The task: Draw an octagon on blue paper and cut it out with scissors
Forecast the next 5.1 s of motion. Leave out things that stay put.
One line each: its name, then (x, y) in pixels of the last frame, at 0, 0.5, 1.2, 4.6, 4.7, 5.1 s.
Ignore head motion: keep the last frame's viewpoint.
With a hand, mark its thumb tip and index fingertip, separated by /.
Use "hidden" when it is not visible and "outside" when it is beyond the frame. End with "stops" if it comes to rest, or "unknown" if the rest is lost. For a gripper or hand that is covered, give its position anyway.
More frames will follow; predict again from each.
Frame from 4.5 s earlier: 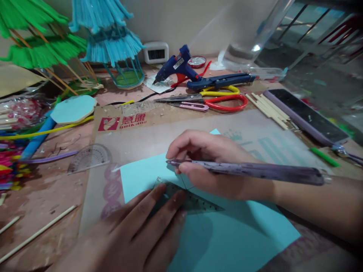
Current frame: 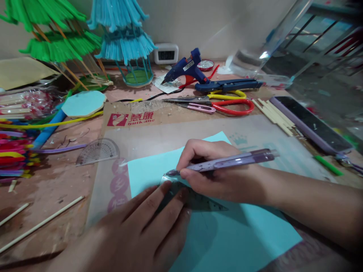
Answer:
purple pen: (222, 163) (232, 158) (233, 156) (283, 168) stops
clear triangle ruler: (189, 202) (188, 201) (188, 199) hidden (175, 196) (174, 195)
right hand: (182, 176)/(184, 174) (192, 177)/(196, 178) (200, 177)/(208, 179) (231, 197)/(262, 201) stops

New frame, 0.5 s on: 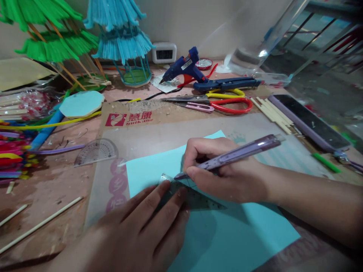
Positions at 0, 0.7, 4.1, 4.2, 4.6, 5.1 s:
purple pen: (230, 157) (231, 154) (280, 166) (280, 166) stops
clear triangle ruler: (187, 200) (187, 198) hidden (174, 195) (173, 194) (178, 194)
right hand: (190, 176)/(194, 177) (198, 176)/(206, 178) (229, 195)/(260, 199) (231, 194)/(262, 198) (232, 194)/(259, 198) (233, 195)/(265, 197)

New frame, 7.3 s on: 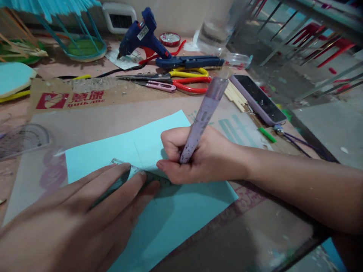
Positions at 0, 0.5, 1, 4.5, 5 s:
purple pen: (201, 121) (201, 124) (201, 123) (187, 150) (107, 173)
clear triangle ruler: (133, 178) (133, 178) (133, 178) (85, 205) (51, 164)
light blue paper sheet: (153, 187) (153, 187) (153, 187) (137, 224) (111, 170)
clear protractor: (20, 141) (20, 141) (20, 141) outside outside
left hand: (116, 226)/(153, 196) (120, 225)/(152, 193) (123, 227)/(154, 194) (37, 139)/(39, 120) (5, 111)/(8, 101)
right hand: (161, 163)/(189, 161) (160, 165)/(190, 162) (160, 164)/(190, 162) (139, 141)/(134, 141) (90, 199)/(61, 171)

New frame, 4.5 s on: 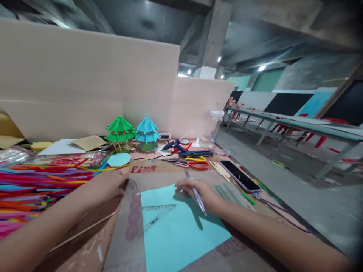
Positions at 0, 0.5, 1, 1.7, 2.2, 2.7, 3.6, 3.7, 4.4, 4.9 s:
purple pen: (196, 193) (161, 204) (173, 180) (183, 198) (186, 193) (187, 188) (178, 174) (177, 173) (172, 184) (181, 185)
clear triangle ruler: (155, 215) (146, 194) hidden hidden hidden hidden hidden hidden hidden hidden
light blue paper sheet: (177, 225) (165, 201) (161, 194) (158, 197) (158, 198) (162, 205) (167, 210) (167, 209) (162, 210) (169, 207)
clear protractor: (129, 185) (126, 168) (135, 177) (141, 182) (141, 184) (143, 190) (146, 205) (147, 203) (156, 197) (164, 191)
left hand: (132, 185)/(133, 177) (127, 172)/(126, 168) (137, 169)/(136, 165) (143, 177)/(143, 171) (144, 180)/(143, 174) unknown
right hand: (180, 187)/(174, 189) (152, 217)/(143, 200) (162, 180)/(160, 173) (174, 213)/(171, 190) (178, 203)/(176, 189) (180, 198)/(177, 182) (173, 173)/(174, 169) (175, 173)/(172, 170) (162, 185)/(168, 180) (173, 185)/(178, 184)

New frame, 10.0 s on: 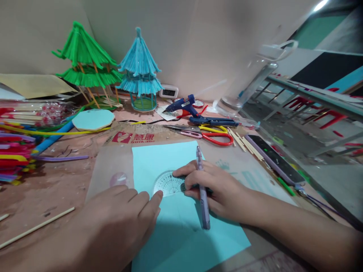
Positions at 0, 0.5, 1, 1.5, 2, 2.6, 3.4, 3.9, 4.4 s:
left hand: (137, 214)/(158, 197) (138, 212)/(157, 199) (172, 223)/(183, 199) (203, 228)/(189, 198) (202, 228)/(189, 199) (200, 228)/(190, 199) (186, 233)/(179, 204) (185, 233)/(179, 206) (184, 232)/(180, 207)

